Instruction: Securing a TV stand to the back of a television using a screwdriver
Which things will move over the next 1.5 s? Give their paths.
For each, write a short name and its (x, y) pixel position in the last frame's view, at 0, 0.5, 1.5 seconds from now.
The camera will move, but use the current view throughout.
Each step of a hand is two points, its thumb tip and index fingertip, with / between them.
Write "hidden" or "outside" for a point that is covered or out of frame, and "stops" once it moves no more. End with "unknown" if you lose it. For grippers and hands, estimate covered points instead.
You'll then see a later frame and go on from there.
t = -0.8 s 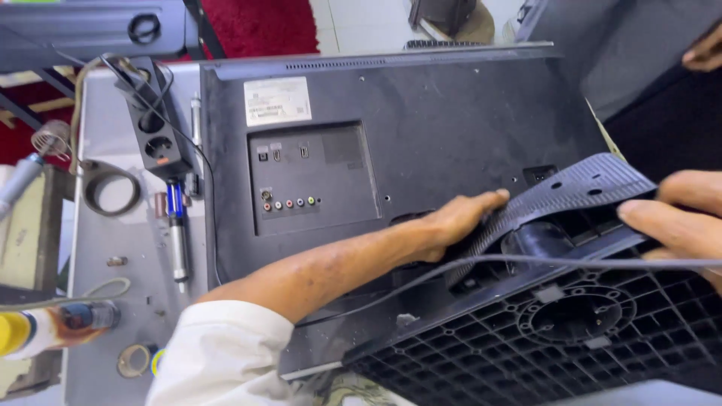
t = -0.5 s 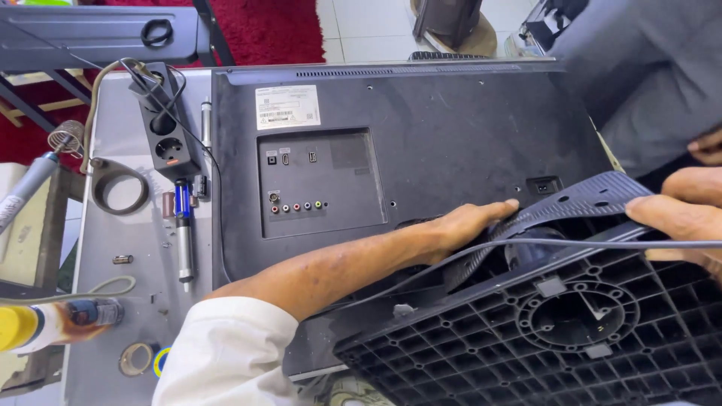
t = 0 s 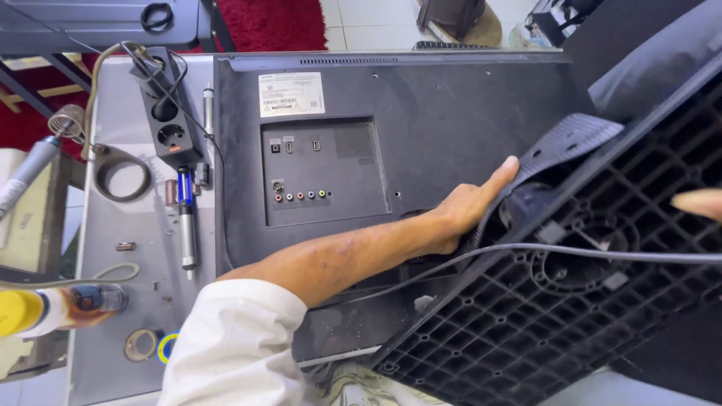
black plastic TV stand: (575, 248) (590, 271) (552, 228)
left hand: (518, 161)/(510, 222) (500, 165)/(503, 224) (511, 156)/(516, 211)

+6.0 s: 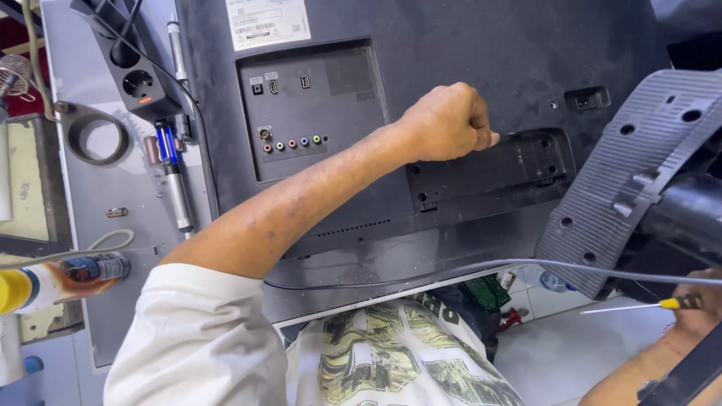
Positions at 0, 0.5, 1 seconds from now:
black plastic TV stand: (668, 205) (675, 258) (672, 248)
yellow and black screwdriver: (666, 304) (651, 347) (644, 336)
left hand: (495, 139)/(471, 147) (518, 161)/(521, 165) (539, 169)/(536, 175)
right hand: (721, 268)/outside (708, 327)/(709, 344) (709, 330)/(714, 350)

